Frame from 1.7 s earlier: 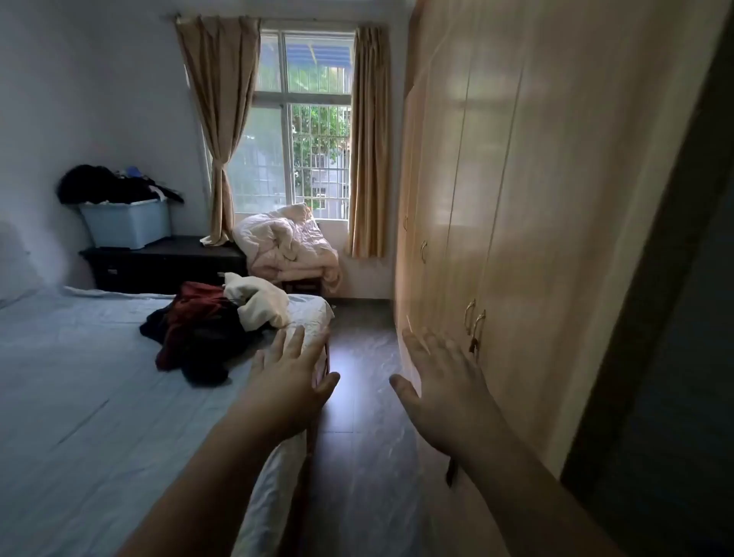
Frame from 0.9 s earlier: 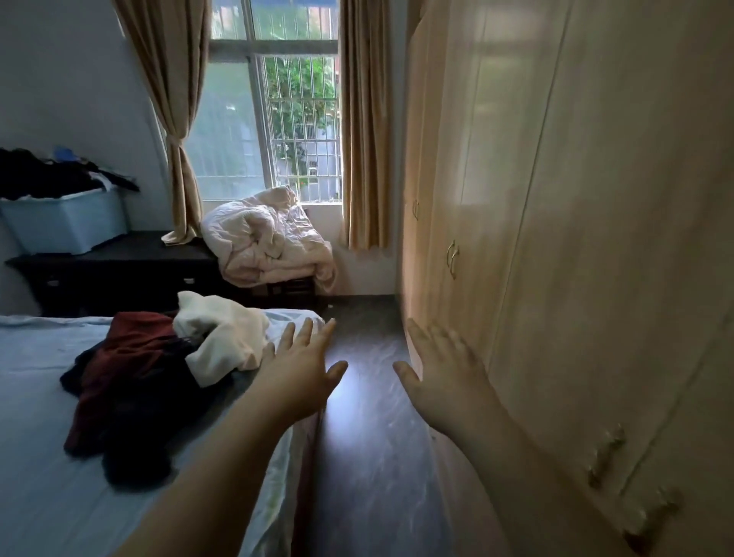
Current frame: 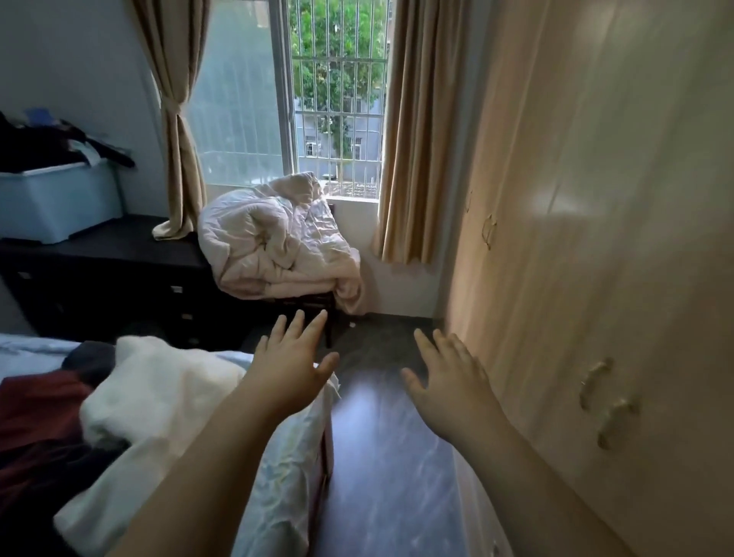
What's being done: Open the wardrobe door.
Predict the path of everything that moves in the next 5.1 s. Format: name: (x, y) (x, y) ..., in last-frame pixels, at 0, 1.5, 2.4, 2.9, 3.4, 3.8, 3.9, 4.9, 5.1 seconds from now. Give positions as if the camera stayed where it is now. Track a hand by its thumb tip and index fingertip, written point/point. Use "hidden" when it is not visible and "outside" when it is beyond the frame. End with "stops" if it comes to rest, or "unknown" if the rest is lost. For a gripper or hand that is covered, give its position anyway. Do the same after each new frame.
wooden wardrobe door, right-hinged: (682, 345) (682, 345) (682, 345) (682, 345) (566, 239) (520, 235) (507, 240) (464, 249) (466, 249)
left hand: (334, 348)/(321, 305) (399, 195)/(400, 181) (463, 203)/(475, 193) (458, 209)/(474, 200) (461, 219)/(477, 206) (436, 217)/(452, 203) (427, 220)/(445, 209) (378, 251)/(397, 243) (392, 241)/(412, 233)
right hand: (405, 363)/(421, 322) (420, 198)/(428, 191) (457, 203)/(472, 196) (457, 219)/(475, 215) (471, 227)/(492, 227) (434, 232)/(455, 224) (424, 235)/(443, 228) (364, 255)/(378, 248) (379, 248)/(395, 240)

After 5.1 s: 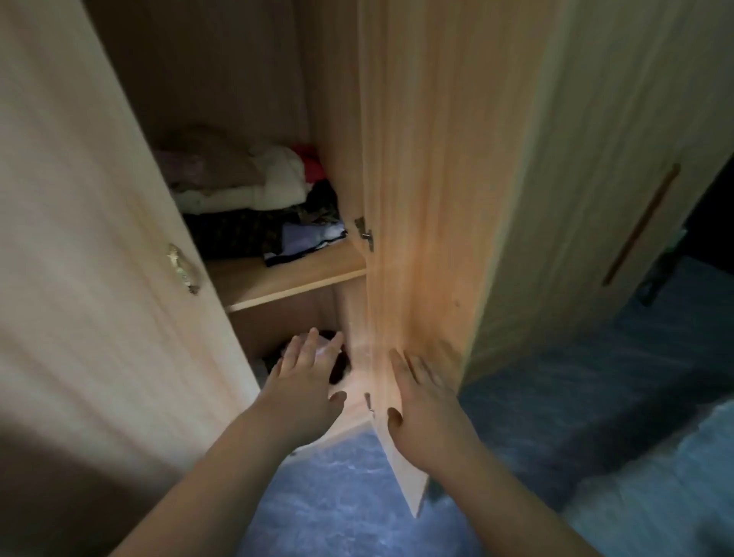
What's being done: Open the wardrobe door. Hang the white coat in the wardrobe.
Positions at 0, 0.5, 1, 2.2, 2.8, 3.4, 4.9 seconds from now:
wooden wardrobe door, right-hinged: (436, 218) (484, 458) stops
wooden wardrobe door, left-hinged: (92, 299) (92, 299) (16, 203) outside outside hidden hidden
left hand: (347, 380)/(339, 326) (191, 314)/(157, 272) (185, 289)/(174, 262) outside outside outside outside/(709, 556)
right hand: (388, 399)/(395, 340) (233, 356)/(228, 313) (217, 325)/(217, 291) outside outside unknown

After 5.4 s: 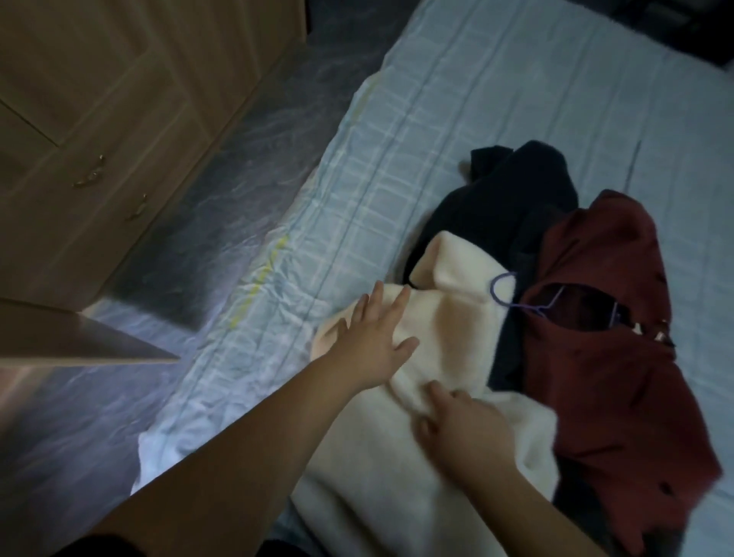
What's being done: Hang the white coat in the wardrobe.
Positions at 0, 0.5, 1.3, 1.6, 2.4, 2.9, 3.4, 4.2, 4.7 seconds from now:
white coat on a red hanger: (424, 413) (415, 465) (381, 479) (374, 488) (472, 551) outside outside outside outside
left hand: (416, 339)/(407, 287) (427, 417)/(427, 366) (331, 382)/(329, 336) (351, 367)/(351, 363) (565, 447)/(561, 453) unknown
right hand: (417, 415)/(425, 387) (423, 368)/(411, 334) (395, 428)/(386, 390) (403, 440)/(395, 396) (548, 516)/(543, 414) unknown

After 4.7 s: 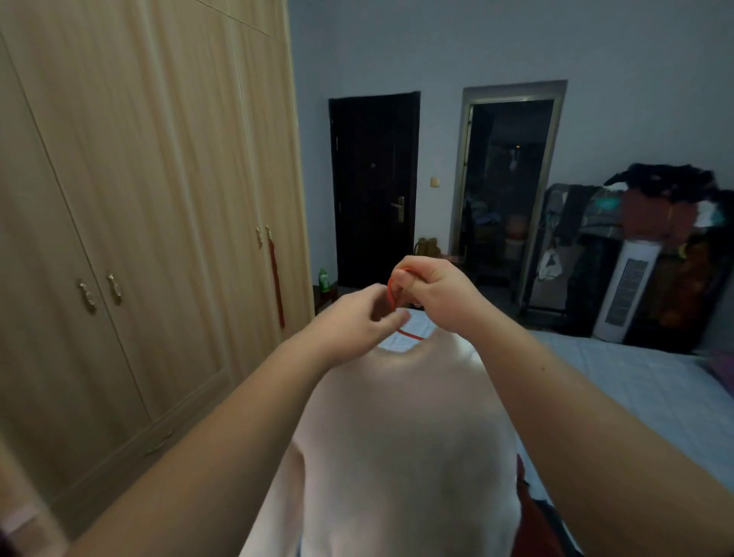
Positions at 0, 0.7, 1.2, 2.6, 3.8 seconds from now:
white coat on a red hanger: (401, 459) (380, 497) (362, 479) hidden outside
left hand: (403, 318)/(403, 301) (371, 332)/(367, 340) (353, 278)/(347, 289) outside outside
right hand: (398, 273)/(393, 289) (391, 370)/(397, 355) (384, 315)/(397, 300) outside outside

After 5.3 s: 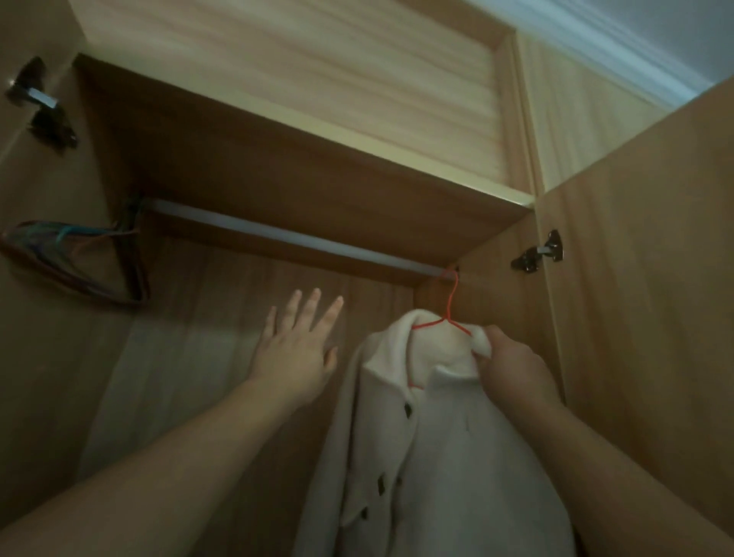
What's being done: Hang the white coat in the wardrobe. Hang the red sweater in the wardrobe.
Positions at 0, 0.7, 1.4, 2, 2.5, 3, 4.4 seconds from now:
white coat on a red hanger: (436, 459) (426, 361) (431, 408) (472, 476) (472, 476) hidden hidden
left hand: (338, 340)/(338, 289) (383, 305)/(384, 275) (381, 344)/(382, 308) outside/(452, 540) unknown
right hand: (476, 351)/(477, 339) (455, 296)/(454, 293) (442, 328)/(460, 306) outside unknown

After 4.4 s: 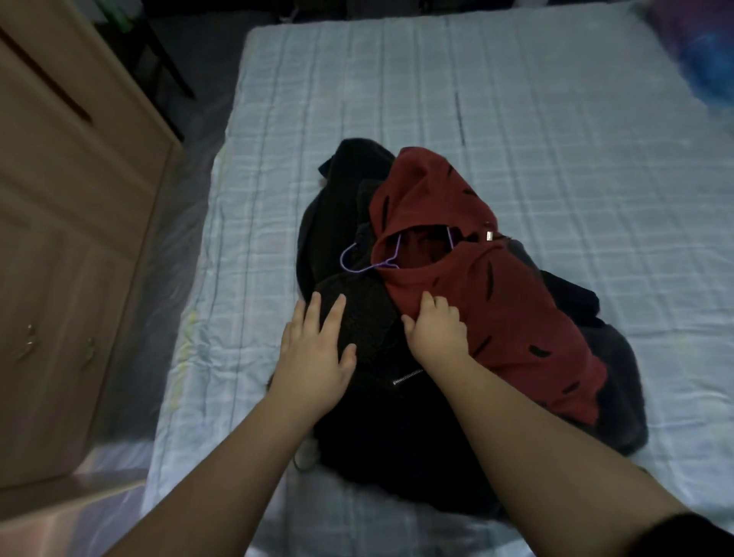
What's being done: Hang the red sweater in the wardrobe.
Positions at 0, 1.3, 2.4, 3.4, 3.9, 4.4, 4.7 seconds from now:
red patterned sweater on a purple hanger: (487, 293) (479, 320) (307, 186) hidden hidden hidden hidden
left hand: (351, 342)/(337, 293) (309, 291)/(338, 214) unknown
right hand: (404, 315)/(426, 292) (354, 272)/(362, 251) unknown

